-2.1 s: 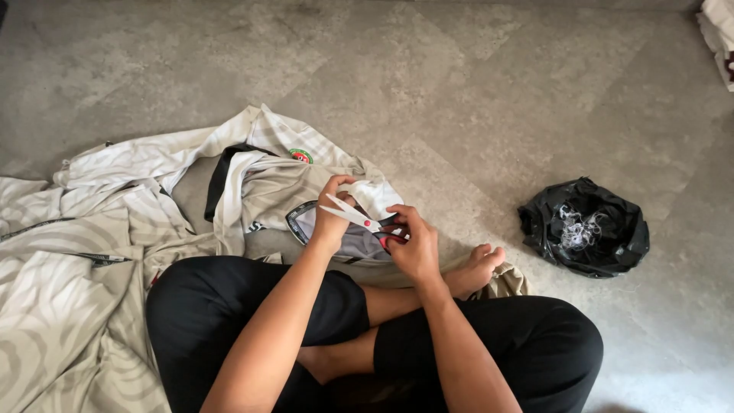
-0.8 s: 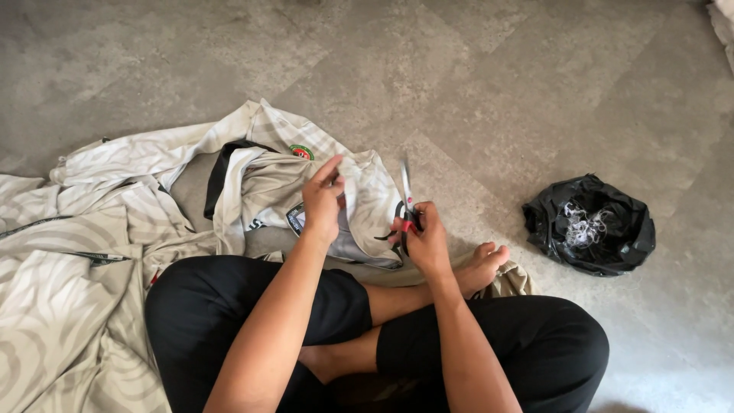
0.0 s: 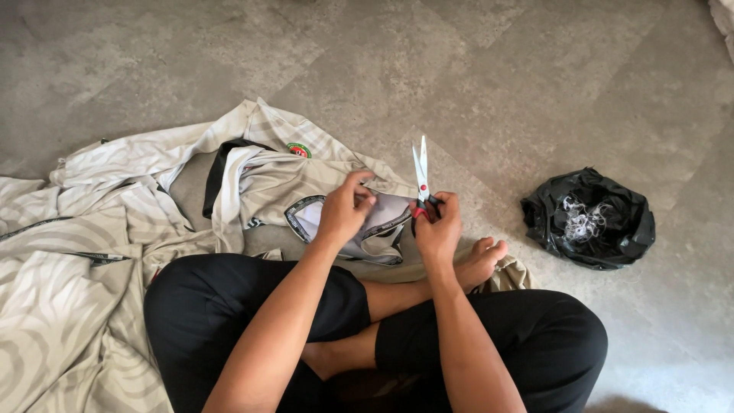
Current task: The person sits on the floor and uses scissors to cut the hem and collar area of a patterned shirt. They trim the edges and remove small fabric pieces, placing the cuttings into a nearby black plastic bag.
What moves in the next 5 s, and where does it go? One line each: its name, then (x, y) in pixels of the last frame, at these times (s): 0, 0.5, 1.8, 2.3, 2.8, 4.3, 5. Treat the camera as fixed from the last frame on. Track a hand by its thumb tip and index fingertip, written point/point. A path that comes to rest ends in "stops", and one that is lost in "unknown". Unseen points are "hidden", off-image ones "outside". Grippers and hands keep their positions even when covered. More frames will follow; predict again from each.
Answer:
red and black handled scissors: (423, 194) (444, 186) (510, 191) (488, 183) (483, 185) (408, 202) (397, 238)
beige patterned polo shirt with black collar: (298, 186) (302, 184) (337, 183) (335, 185) stops
left hand: (373, 201)/(373, 176) (361, 203)/(357, 195) (326, 197)/(324, 189) (305, 190)/(311, 182) (322, 227)/(320, 194) (314, 195)/(308, 164) (312, 194)/(294, 165)
right hand: (414, 205)/(433, 197) (438, 204)/(447, 194) (488, 201)/(497, 199) (472, 196)/(481, 191) (465, 181)/(470, 190) (409, 211)/(412, 196) (402, 250)/(394, 240)

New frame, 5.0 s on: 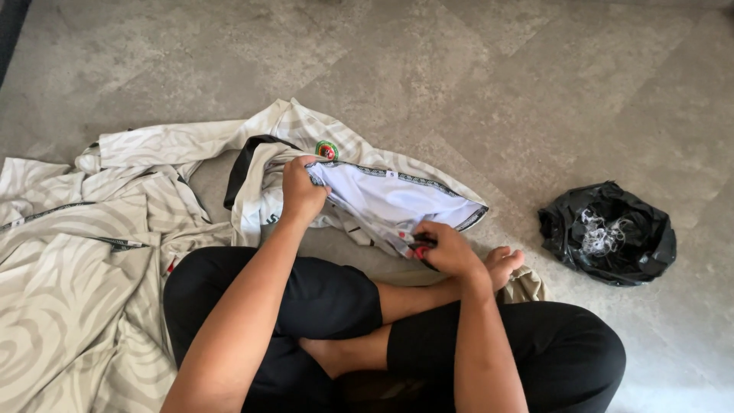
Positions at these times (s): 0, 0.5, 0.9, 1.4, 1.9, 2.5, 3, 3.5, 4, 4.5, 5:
red and black handled scissors: (413, 241) (401, 222) (386, 246) (378, 255) (419, 207) (472, 187) (469, 182) (378, 239) (400, 222) (412, 221) (455, 201)
left hand: (329, 192)/(313, 162) (329, 190)/(321, 165) (326, 183)/(327, 166) (328, 193)/(325, 171) (328, 190)/(331, 173) (338, 199)/(345, 186) (318, 178)/(322, 164) (321, 180)/(321, 166) (331, 198)/(323, 180) (361, 250)/(372, 233) (373, 211)/(377, 222)
right hand: (417, 253)/(410, 242) (407, 236)/(401, 218) (388, 257)/(377, 246) (384, 266)/(373, 258) (418, 220)/(416, 210) (464, 202)/(480, 197) (458, 193)/(466, 193) (368, 253)/(371, 245) (402, 239)/(407, 226) (403, 241)/(413, 226) (436, 209)/(450, 212)

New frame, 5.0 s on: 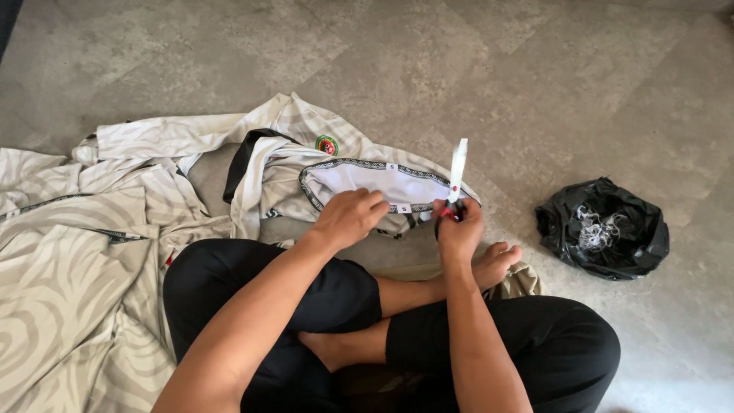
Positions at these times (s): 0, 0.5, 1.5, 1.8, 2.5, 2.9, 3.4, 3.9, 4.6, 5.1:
red and black handled scissors: (454, 195) (471, 198) (479, 202) (504, 203) (500, 193) (429, 211) (435, 202) (520, 207) (512, 201) (521, 206)
beige patterned polo shirt with black collar: (347, 179) (351, 181) (355, 179) (358, 181) (352, 182) (347, 177) (351, 182) (364, 190) (376, 189) (365, 198)
left hand: (373, 204)/(377, 215) (375, 230)/(383, 233) (338, 228)/(339, 226) (341, 203)/(330, 192) (314, 197)/(298, 183) (373, 215)/(374, 199) (351, 221)/(342, 209) (350, 220)/(341, 196) (336, 200)/(335, 190) (326, 237)/(314, 228)
right hand: (435, 203)/(449, 207) (439, 209)/(458, 207) (458, 216)/(468, 212) (492, 198)/(492, 205) (493, 186)/(488, 195) (428, 193)/(427, 192) (438, 222)/(436, 208) (528, 223)/(529, 204) (519, 216)/(529, 214) (517, 226)/(535, 211)

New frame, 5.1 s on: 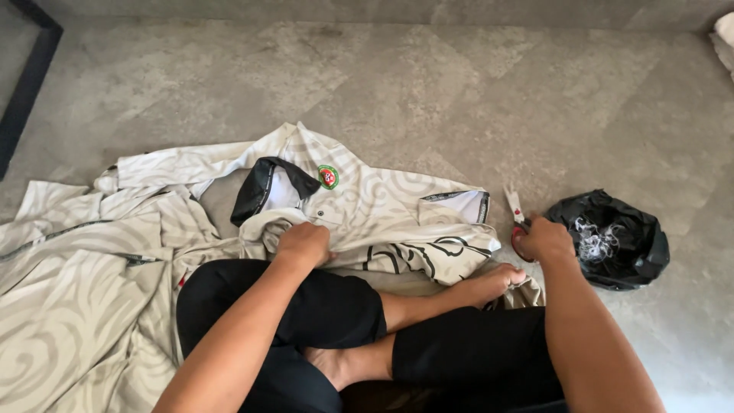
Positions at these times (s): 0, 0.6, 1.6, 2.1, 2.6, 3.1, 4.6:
red and black handled scissors: (518, 218) (506, 222) (507, 236) stops
beige patterned polo shirt with black collar: (367, 216) (367, 214) (373, 207) (377, 160) (373, 162) (372, 174) (379, 172)
left hand: (331, 254)/(319, 246) (325, 235)/(321, 224) (313, 131)/(300, 130) (334, 174)/(327, 165) (313, 239)/(318, 211) (302, 258)/(298, 257) (278, 212)/(276, 193)
right hand: (515, 238)/(533, 223) (515, 239)/(518, 239) (479, 174)/(478, 174) (458, 195)/(450, 170) (476, 207)/(463, 188) (451, 214)/(446, 203) (494, 223)/(490, 214)

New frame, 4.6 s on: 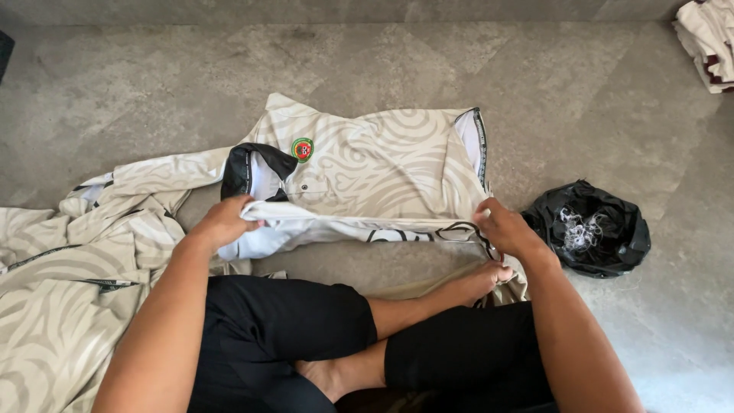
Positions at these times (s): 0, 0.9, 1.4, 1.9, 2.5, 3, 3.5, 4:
left hand: (259, 225)/(257, 205) (269, 210)/(252, 186) (265, 189)/(248, 186) (269, 211)/(253, 195) (267, 220)/(253, 196) (266, 197)/(250, 189) (248, 176)/(252, 189) (273, 217)/(263, 211)
right hand: (480, 222)/(476, 214) (509, 186)/(506, 186) (477, 197)/(511, 175) (475, 199)/(476, 192) (470, 205)/(483, 170) (491, 195)/(496, 182) (499, 183)/(493, 189) (492, 186)/(491, 185)

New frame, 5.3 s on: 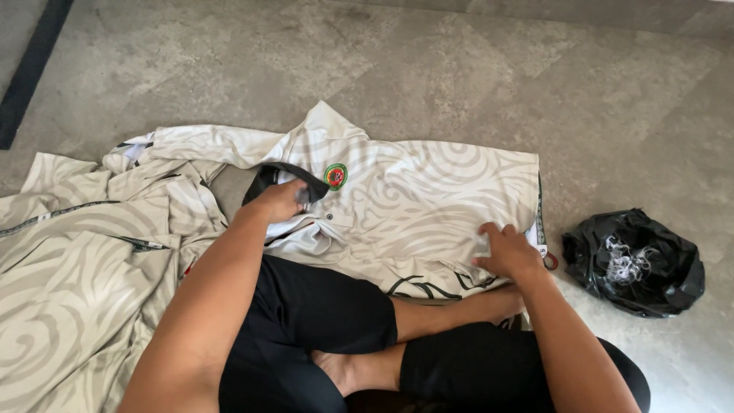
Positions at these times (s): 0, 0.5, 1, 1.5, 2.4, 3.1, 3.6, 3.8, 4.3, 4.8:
red and black handled scissors: (549, 259) hidden hidden hidden hidden (552, 266) (558, 271) (571, 268) (600, 243) (353, 233)
beige patterned polo shirt with black collar: (401, 212) (417, 204) (411, 205) (416, 203) (416, 205) (422, 207) stops
left hand: (303, 206)/(306, 187) (332, 211)/(320, 176) (326, 209)/(328, 199) (304, 203)/(308, 194) (334, 196)/(336, 196) (339, 202)/(337, 203) (339, 204)/(338, 204) (338, 204)/(337, 205) (334, 198)/(333, 198) (336, 202)/(335, 199)
right hand: (475, 262)/(482, 233) (458, 234)/(459, 212) (332, 211)/(339, 202) (351, 209)/(354, 206) (527, 231)/(531, 228) (542, 265)/(557, 237) (546, 272)/(569, 246) (563, 276)/(588, 253) (599, 260)/(616, 257) (375, 244)/(359, 263)

